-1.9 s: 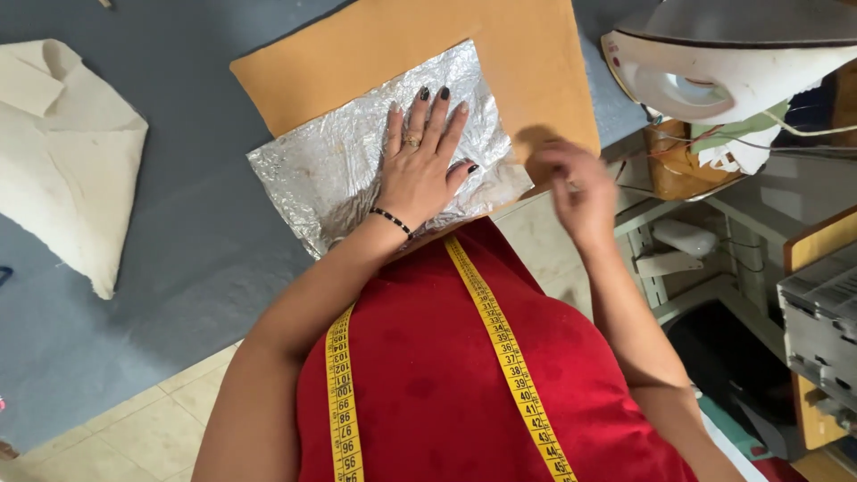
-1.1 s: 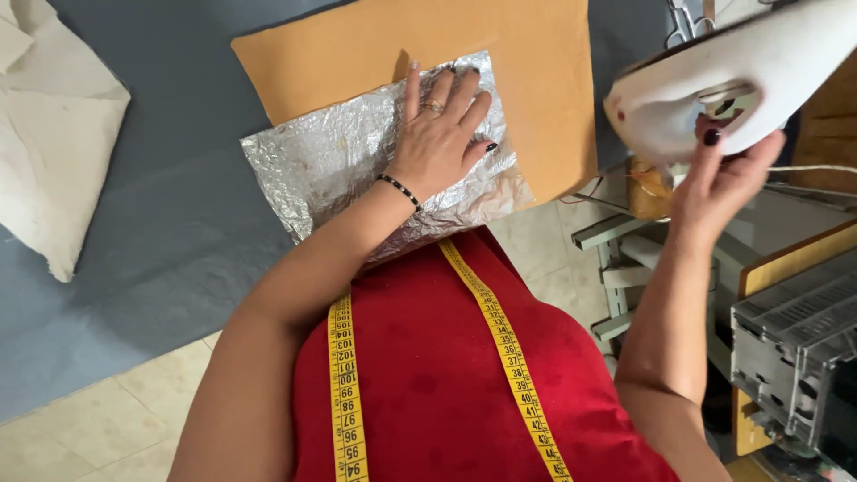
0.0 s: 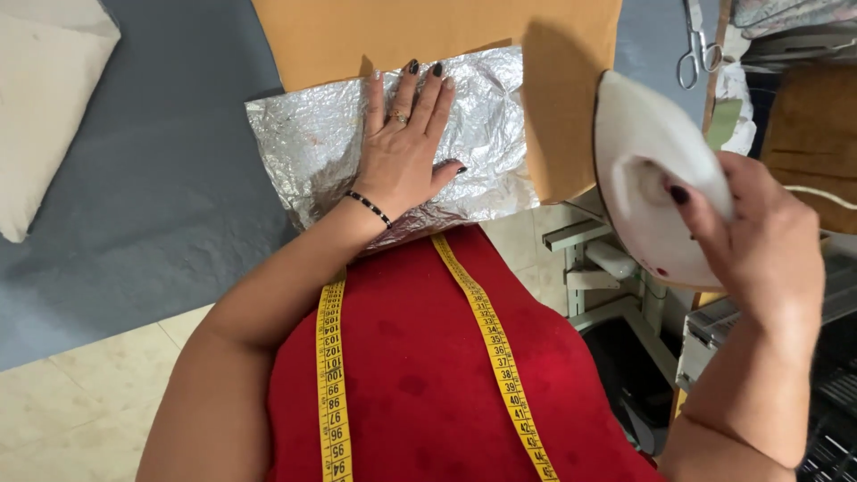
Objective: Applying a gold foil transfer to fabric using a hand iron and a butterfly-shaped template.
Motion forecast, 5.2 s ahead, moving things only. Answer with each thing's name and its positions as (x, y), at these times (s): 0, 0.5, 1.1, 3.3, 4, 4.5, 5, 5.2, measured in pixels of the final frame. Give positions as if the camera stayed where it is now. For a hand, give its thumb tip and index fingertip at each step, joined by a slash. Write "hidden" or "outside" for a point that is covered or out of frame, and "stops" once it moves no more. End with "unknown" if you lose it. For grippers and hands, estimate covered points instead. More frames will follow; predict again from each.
white hand iron: (656, 174) (768, 150) (718, 113) hidden (754, 226) stops
white frayed pressing cloth: (37, 91) (37, 91) (37, 91) hidden hidden hidden outside outside
left hand: (462, 163)/(450, 82) (468, 162)/(456, 82) (489, 168)/(490, 102) outside (854, 248)/outside (565, 217)/(569, 207) outside outside
right hand: (680, 192)/(709, 159) (853, 186)/(815, 155) (705, 165)/(686, 141) unknown

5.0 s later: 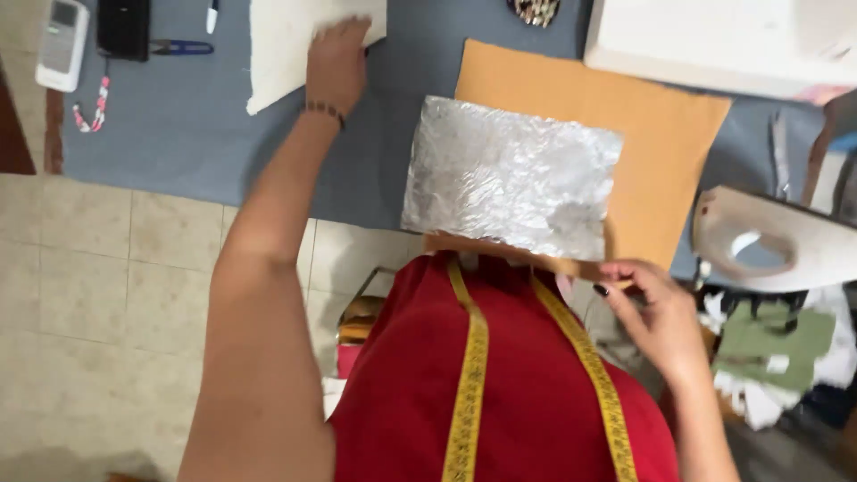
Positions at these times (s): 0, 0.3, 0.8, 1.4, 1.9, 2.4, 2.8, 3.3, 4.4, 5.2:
white hand iron: (783, 241) (783, 241) (783, 241) (783, 241) (783, 241) (708, 140) (463, 232) (452, 230) (462, 243) (419, 217)
white frayed pressing cloth: (297, 40) (283, 33) (285, 161) (457, 158) (464, 222) (451, 239) stops
left hand: (355, 49)/(370, 18) (357, 33)/(352, 46) unknown
right hand: (609, 288)/(605, 272) (595, 275)/(593, 263) (376, 133)/(391, 76) (610, 200)/(584, 205) (639, 260)/(638, 256) (813, 179)/outside (548, 201)/(541, 162) (536, 203)/(538, 164) (532, 218)/(539, 182) (499, 196)/(531, 170)

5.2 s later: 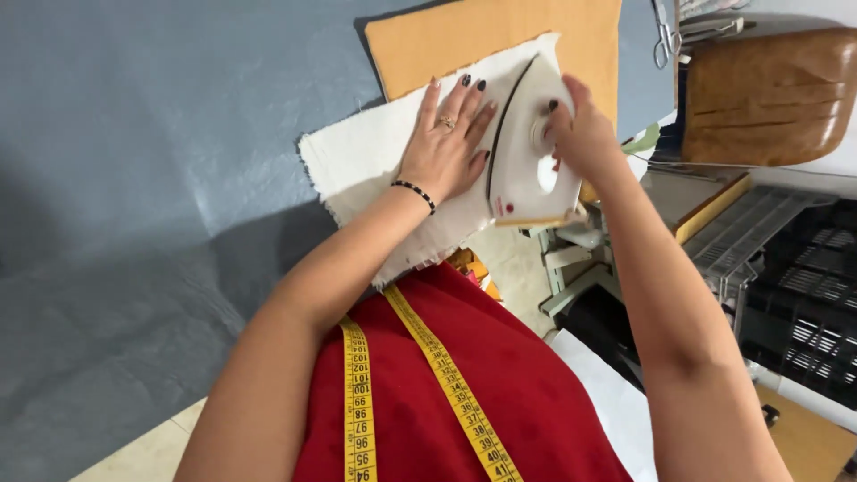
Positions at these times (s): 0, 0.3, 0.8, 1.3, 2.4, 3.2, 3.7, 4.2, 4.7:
white hand iron: (530, 141) (526, 140) (534, 155) (522, 146) (539, 142) (541, 148) (550, 147) (555, 136) (562, 143)
white frayed pressing cloth: (422, 163) (422, 163) (422, 163) (422, 163) (436, 166) (435, 176) (434, 167) (434, 165) (433, 175)
left hand: (491, 153)/(495, 103) (486, 156)/(492, 104) (482, 156)/(489, 106) (473, 143)/(481, 103) (472, 133)/(482, 137) (439, 90)/(456, 99) (434, 88)/(451, 94) (481, 66)/(487, 74) (490, 81)/(505, 95)
right hand: (561, 111)/(565, 83) (562, 106)/(566, 80) (562, 124)/(568, 98) (544, 119)/(552, 89) (570, 109)/(573, 85) (547, 122)/(557, 106) (566, 114)/(574, 104) stops

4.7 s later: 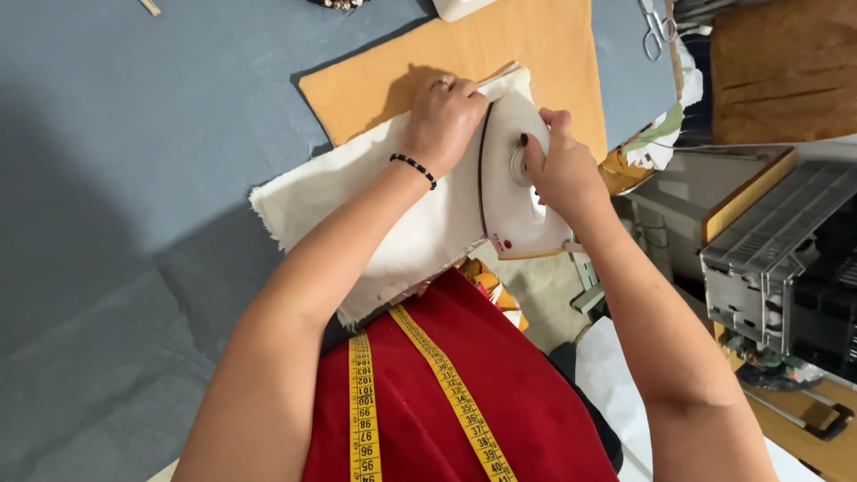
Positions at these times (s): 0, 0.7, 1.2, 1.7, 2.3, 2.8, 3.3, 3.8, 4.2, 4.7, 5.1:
white hand iron: (516, 174) (519, 154) (512, 167) (522, 158) (522, 159) (499, 181) (533, 158) (513, 175) (514, 179) (525, 164) (524, 158)
left hand: (451, 106)/(467, 119) (453, 83)/(468, 91) (456, 93)/(471, 79) (457, 89)/(468, 83) (442, 86)/(468, 84) (446, 87)/(470, 78) (444, 86)/(469, 75) (446, 89)/(467, 76) stops
right hand: (531, 140)/(544, 125) (534, 127)/(546, 114) (522, 136)/(534, 119) (540, 131)/(550, 118) (532, 127)/(545, 109) (509, 144)/(529, 117) (540, 122)/(554, 104) (525, 139)/(539, 120) (521, 142)/(538, 119) (535, 125)/(548, 112) (542, 120)/(553, 109)

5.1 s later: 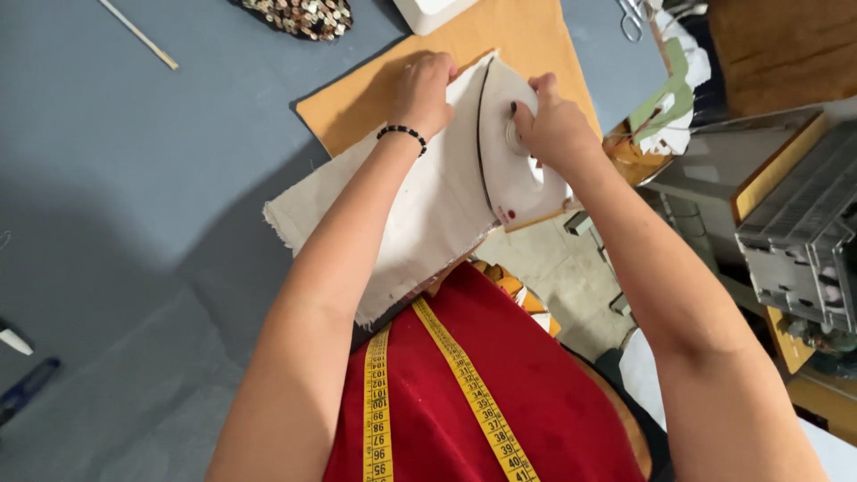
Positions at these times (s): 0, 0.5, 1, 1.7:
white hand iron: (513, 145) (504, 173) (510, 160) (522, 162)
right hand: (523, 105)/(534, 95) (508, 138)/(521, 119) (512, 133)/(526, 109) (523, 133)/(535, 111)

